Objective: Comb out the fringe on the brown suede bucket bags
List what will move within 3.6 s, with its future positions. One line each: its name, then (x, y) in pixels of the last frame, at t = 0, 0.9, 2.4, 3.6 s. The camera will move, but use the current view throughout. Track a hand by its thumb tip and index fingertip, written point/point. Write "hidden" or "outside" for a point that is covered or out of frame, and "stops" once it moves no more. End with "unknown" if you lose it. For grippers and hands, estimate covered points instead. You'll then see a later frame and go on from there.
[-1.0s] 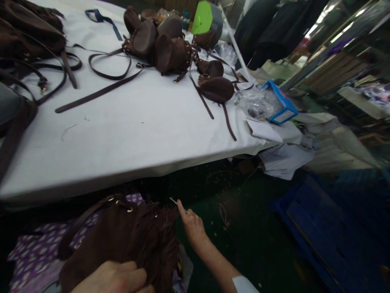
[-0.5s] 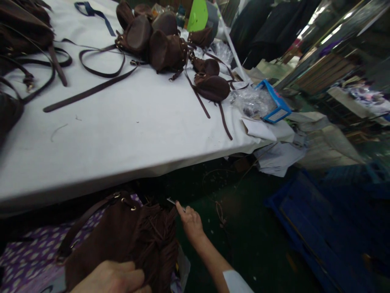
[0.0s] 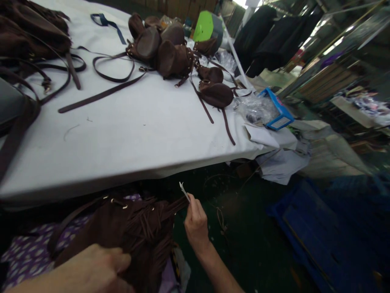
brown suede fringed bucket bag: hidden (128, 239) (116, 240) (123, 233)
small pale comb: (185, 192) (166, 198) (196, 195) (185, 210)
right hand: (191, 205)/(187, 192) (177, 211)/(172, 201) (202, 204)/(198, 198) (194, 221)/(190, 223)

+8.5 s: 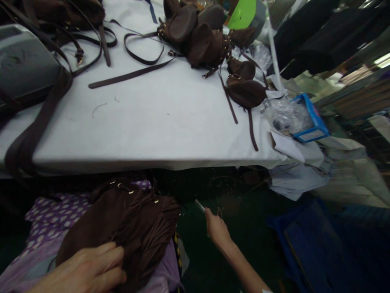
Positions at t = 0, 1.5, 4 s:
brown suede fringed bucket bag: (125, 232) (118, 233) (116, 235)
small pale comb: (200, 207) (181, 218) (177, 208)
left hand: (122, 274)/(122, 277) (114, 280)/(130, 276) (117, 278)/(123, 281)
right hand: (207, 215)/(201, 209) (203, 235)/(188, 219) (195, 221)/(183, 205)

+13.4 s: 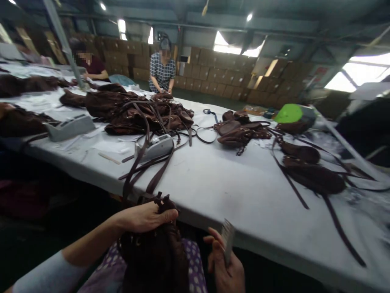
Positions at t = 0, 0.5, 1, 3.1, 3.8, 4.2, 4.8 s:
brown suede fringed bucket bag: (154, 252) (174, 256) (196, 259) (191, 264) (186, 266) (200, 264) (200, 288)
small pale comb: (228, 240) (221, 241) outside (224, 261) (228, 277) (255, 281) (247, 263)
left hand: (176, 210)/(172, 225) (196, 235)/(197, 229) (239, 281)/(226, 289) (229, 270)/(225, 268) unknown
right hand: (214, 240)/(209, 228) (208, 245)/(206, 251) outside outside/(229, 266) outside/(233, 279) outside/(258, 284) outside/(245, 266)

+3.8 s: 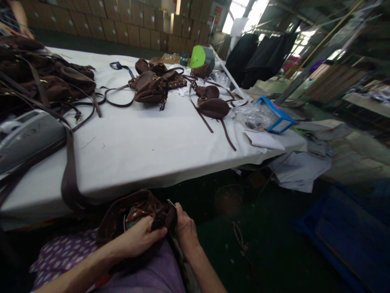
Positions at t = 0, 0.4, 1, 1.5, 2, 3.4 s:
brown suede fringed bucket bag: (135, 224) (137, 217) (124, 239) outside (110, 177) (120, 152)
small pale comb: (172, 204) (184, 194) (169, 190) (212, 132) (158, 136) (119, 149)
right hand: (179, 218)/(176, 202) (193, 210)/(186, 195) (176, 205)/(169, 193) (176, 170)/(175, 150) (134, 152)/(140, 153) (109, 138)/(116, 144)

